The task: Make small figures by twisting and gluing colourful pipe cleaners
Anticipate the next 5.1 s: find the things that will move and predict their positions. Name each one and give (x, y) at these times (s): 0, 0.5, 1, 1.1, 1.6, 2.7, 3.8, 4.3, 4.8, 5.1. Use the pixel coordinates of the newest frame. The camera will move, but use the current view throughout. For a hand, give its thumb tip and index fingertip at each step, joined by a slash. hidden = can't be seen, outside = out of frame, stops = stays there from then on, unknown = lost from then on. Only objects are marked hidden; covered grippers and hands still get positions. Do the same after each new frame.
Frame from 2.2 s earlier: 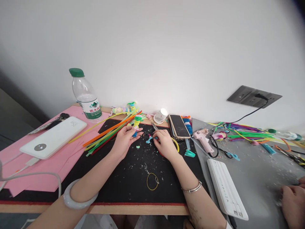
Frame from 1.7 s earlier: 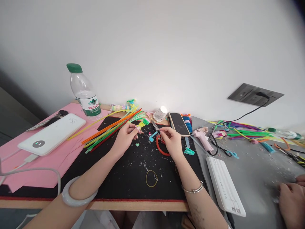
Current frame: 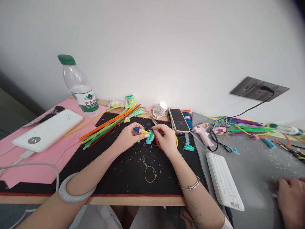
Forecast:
left hand: (149, 136)/(143, 130) (148, 134)/(145, 130) (143, 126)/(142, 132) (143, 126)/(143, 131) (147, 138)/(147, 135) (149, 132)/(150, 126) (149, 135)/(146, 132) (150, 137)/(148, 133) (151, 139)/(148, 134) (150, 136)/(147, 132)

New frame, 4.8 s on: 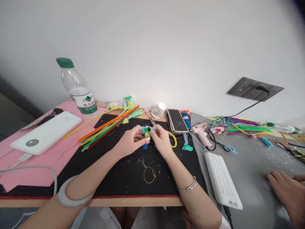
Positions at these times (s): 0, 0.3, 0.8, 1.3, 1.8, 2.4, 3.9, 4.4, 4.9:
left hand: (149, 140)/(147, 135) (148, 136)/(146, 133) (149, 137)/(144, 136) (148, 138)/(142, 137) (147, 138)/(141, 137) (147, 138)/(140, 138) stops

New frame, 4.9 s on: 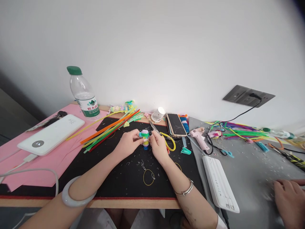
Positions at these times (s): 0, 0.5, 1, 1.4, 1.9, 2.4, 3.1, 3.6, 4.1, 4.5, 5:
multicoloured pipe cleaner figure: (145, 139) (145, 139) (146, 139) (145, 140) (146, 138) (142, 133) (143, 133) (147, 129) stops
left hand: (146, 140)/(139, 141) (146, 140)/(139, 141) (147, 140)/(142, 139) (147, 140)/(141, 140) (147, 139)/(141, 139) (144, 133)/(138, 135) (144, 135)/(139, 134) (142, 131)/(141, 131) (135, 125)/(136, 126) (133, 130)/(131, 130) (137, 129)/(137, 129)
right hand: (150, 134)/(151, 142) (150, 134)/(152, 142) (151, 133)/(153, 141) (151, 133)/(153, 141) (153, 132)/(152, 140) (142, 142)/(142, 137) (144, 140)/(145, 140) (147, 137)/(148, 136) stops

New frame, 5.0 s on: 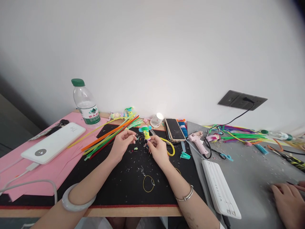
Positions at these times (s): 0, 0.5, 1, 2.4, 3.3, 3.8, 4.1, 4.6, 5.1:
multicoloured pipe cleaner figure: (146, 134) (148, 133) (136, 133) (138, 134) (136, 133) stops
left hand: (136, 135)/(136, 135) (144, 140)/(142, 135) (143, 140)/(141, 140) (144, 142)/(142, 140) (143, 140)/(139, 139) (143, 142)/(141, 138) (144, 142)/(141, 140) (144, 143)/(141, 141) (143, 140)/(139, 140)
right hand: (148, 141)/(148, 141) (149, 140)/(148, 138) (143, 146)/(144, 140) (146, 141)/(144, 145) (149, 137)/(146, 138) (147, 143)/(144, 147) (147, 143)/(144, 146) (150, 141)/(147, 143) (145, 143)/(142, 143)

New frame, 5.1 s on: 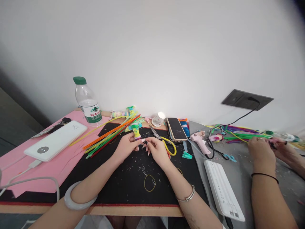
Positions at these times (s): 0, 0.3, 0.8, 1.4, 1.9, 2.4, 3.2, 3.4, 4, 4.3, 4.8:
left hand: (145, 139)/(140, 140) (146, 140)/(142, 140) (146, 140)/(143, 140) (144, 136)/(139, 141) (148, 141)/(147, 141) stops
right hand: (147, 142)/(144, 142) (147, 143)/(145, 144) (149, 142)/(144, 144) (150, 138)/(151, 139) (148, 139)/(150, 142) (147, 140)/(151, 141) stops

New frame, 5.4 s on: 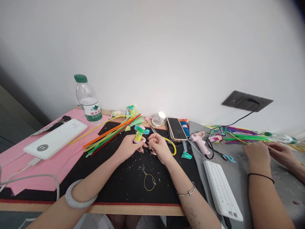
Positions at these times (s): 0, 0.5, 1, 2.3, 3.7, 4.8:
multicoloured pipe cleaner figure: (139, 134) (134, 131) (138, 134) (140, 136) (130, 130) (142, 133)
left hand: (146, 140)/(146, 141) (144, 137)/(143, 139) (147, 141)/(142, 144) (148, 144)/(143, 146) (142, 133)/(136, 137) (147, 140)/(148, 136)
right hand: (147, 140)/(150, 139) (145, 142)/(149, 140) (146, 140)/(146, 141) (147, 142)/(151, 148) (157, 136)/(154, 134) (157, 138)/(153, 135)

